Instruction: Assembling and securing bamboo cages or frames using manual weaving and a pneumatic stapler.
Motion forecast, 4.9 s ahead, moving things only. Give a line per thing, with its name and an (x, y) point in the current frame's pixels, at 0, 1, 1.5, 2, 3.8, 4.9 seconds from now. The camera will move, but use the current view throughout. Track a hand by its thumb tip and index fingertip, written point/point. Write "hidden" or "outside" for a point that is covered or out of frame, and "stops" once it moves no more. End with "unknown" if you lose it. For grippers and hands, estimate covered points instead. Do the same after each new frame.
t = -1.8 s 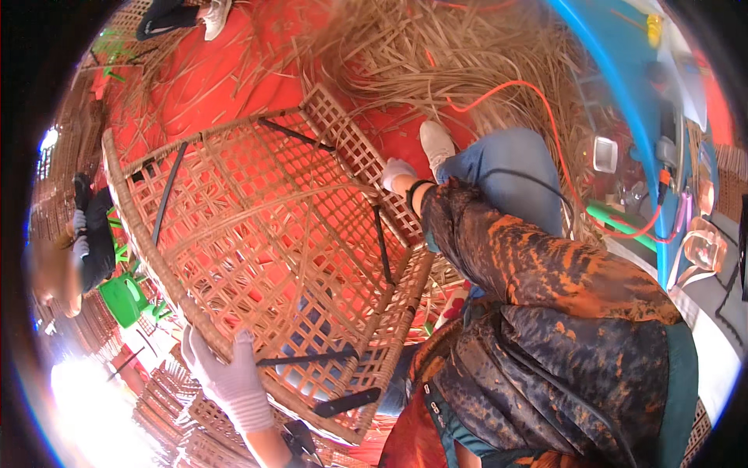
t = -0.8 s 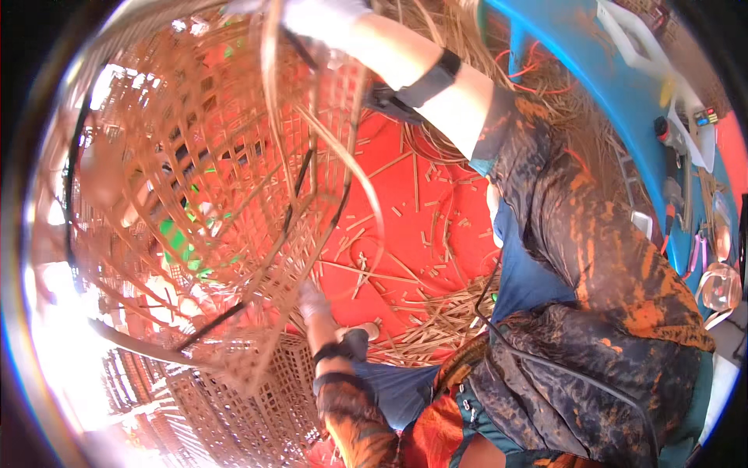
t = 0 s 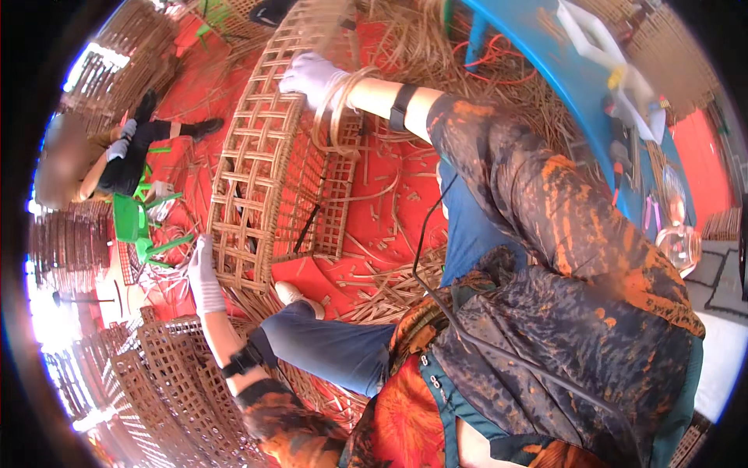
woven lattice basket frame: (280, 170) (326, 210) (341, 183) (308, 184) (280, 232) (306, 210)
curled tan weaving strips: (333, 108) (414, 82) hidden hidden hidden hidden
long tan weaving strip: hidden hidden hidden hidden (402, 241) (424, 86)
left hand: (200, 241)/(206, 234) (281, 305)/(283, 291) (347, 313)/(306, 265) (364, 354)/(286, 326) (316, 389)/(261, 357) (297, 306)/(280, 260)
right hand: (306, 97)/(282, 90) (387, 63)/(383, 51) (438, 137)/(436, 142) (418, 202)/(412, 202) (423, 226)/(424, 225) (436, 47)/(445, 41)

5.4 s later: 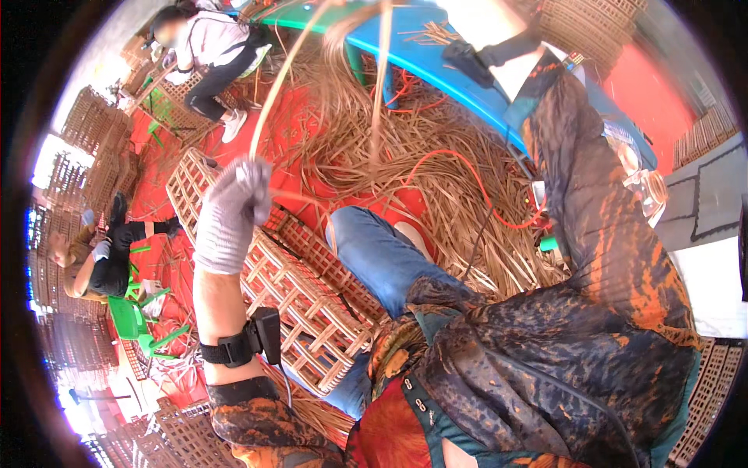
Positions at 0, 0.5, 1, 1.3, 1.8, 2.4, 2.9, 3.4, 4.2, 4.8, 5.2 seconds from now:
long tan weaving strip: (290, 61) (291, 190) (209, 113) (258, 133) (297, 172) (242, 164) (222, 195) (292, 222) (248, 269) (233, 260) (247, 248)
left hand: (254, 169)/(266, 176) (260, 129)/(273, 129) (226, 193)/(217, 178) (248, 156)/(254, 144) (265, 154)/(255, 118) (261, 189)/(271, 182) (259, 233)/(274, 225) (225, 328)/(230, 314) (203, 287)/(203, 276) (219, 288)/(216, 274) (238, 286)/(236, 272)
right hand: outside (240, 122)/(238, 116) (343, 13)/(345, 10) (252, 103)/(261, 97) (268, 126)/(274, 115) (247, 168)/(250, 156) (214, 185)/(203, 195) (307, 206)/(306, 207) (279, 191)/(281, 186) (242, 249)/(243, 240) (251, 233)/(256, 222)

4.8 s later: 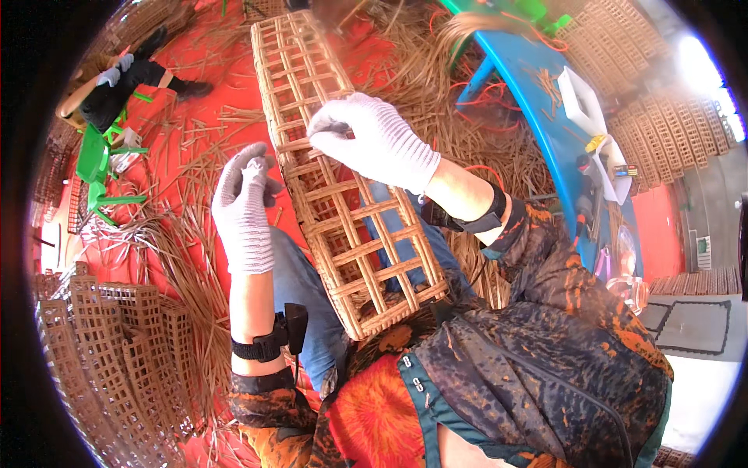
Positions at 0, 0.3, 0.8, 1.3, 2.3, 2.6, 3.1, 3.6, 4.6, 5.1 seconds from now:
woven lattice basket frame: (341, 187) (341, 187) (338, 182) (335, 185) (327, 193) (301, 216) (317, 196) (322, 193) (351, 176) (398, 179)
long tan weaving strip: (298, 145) (312, 144) (312, 142) (305, 148) (269, 143) (224, 142) (305, 138) (316, 150) (351, 131) (322, 106)
left hand: (261, 163)/(264, 148) (275, 176)/(279, 161) (279, 173)/(281, 159) (278, 167)/(282, 157) (238, 149)/(244, 147) (203, 169)/(214, 161) (314, 175)/(310, 153) (323, 179)/(324, 161) (358, 165)/(367, 158) (372, 159)/(372, 165)
right hand: (319, 141)/(322, 134) (331, 133)/(338, 128) (328, 127)/(335, 131) (318, 130)/(322, 135) (286, 141)/(283, 125) (262, 134)/(246, 120) (308, 116)/(297, 122) (317, 129)/(309, 137) (336, 116)/(322, 113) (341, 111)/(327, 107)

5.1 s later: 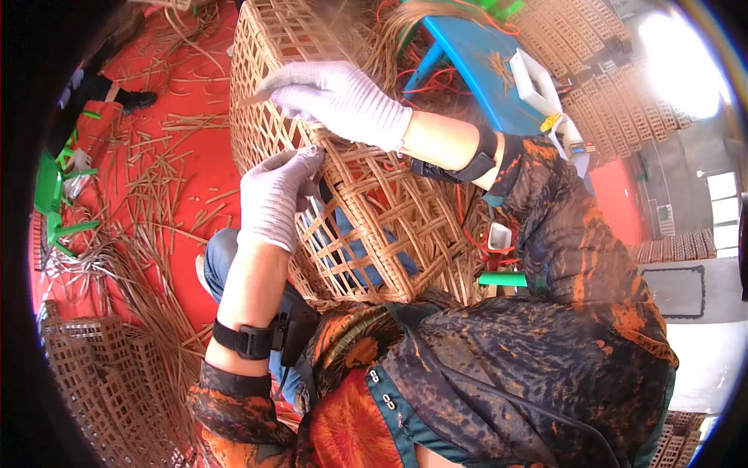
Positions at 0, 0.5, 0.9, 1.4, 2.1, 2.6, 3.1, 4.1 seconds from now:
woven lattice basket frame: (345, 170) (340, 176) (331, 175) (334, 180) (339, 169) stops
long tan weaving strip: (259, 98) (297, 134) (290, 145) (289, 140) (298, 115) (303, 127) (294, 126) (290, 126)
left hand: (316, 152)/(317, 158) (296, 151)/(301, 151) (289, 153)/(294, 156) (286, 151)/(286, 141) (294, 146)/(292, 133) (293, 153)/(290, 137) (293, 155)/(287, 137) (291, 158)/(291, 143)
right hand: (279, 101)/(264, 99) (319, 114)/(293, 123) (320, 140)/(307, 140) (307, 139)/(312, 134) (310, 113)/(307, 100) (306, 127)/(292, 118) (307, 124)/(284, 122) (332, 68)/(315, 63)

